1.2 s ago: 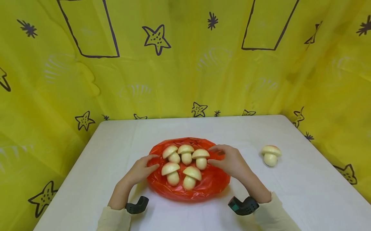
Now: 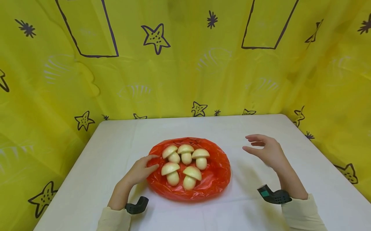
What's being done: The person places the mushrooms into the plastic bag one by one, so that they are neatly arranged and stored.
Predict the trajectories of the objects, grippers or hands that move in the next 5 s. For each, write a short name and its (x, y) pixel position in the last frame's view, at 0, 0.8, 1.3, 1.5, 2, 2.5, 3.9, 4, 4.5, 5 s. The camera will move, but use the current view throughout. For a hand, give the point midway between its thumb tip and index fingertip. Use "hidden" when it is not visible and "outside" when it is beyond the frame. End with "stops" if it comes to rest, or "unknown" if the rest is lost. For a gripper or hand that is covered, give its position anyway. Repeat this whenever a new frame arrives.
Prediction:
cream toy mushroom: (271, 154) (271, 154) (271, 154) (271, 154) (271, 154) (269, 153) (260, 154) (257, 155) (254, 156) (244, 158)
right hand: (248, 142) (271, 140) (278, 141) (279, 143) (275, 149) (270, 149) (260, 148) (259, 149) (254, 150) (244, 153)

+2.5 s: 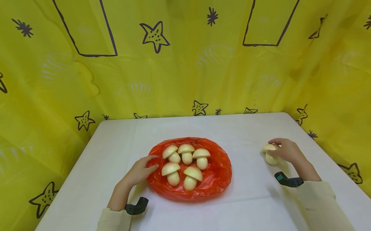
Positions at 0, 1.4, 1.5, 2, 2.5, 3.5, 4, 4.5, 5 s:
cream toy mushroom: (271, 153) (261, 154) (259, 155) (256, 157) (246, 159) (223, 163) (214, 169) (210, 173) (207, 175)
right hand: (272, 149) (262, 148) (260, 148) (256, 150) (245, 153) (223, 157) (212, 164) (208, 168) (205, 171)

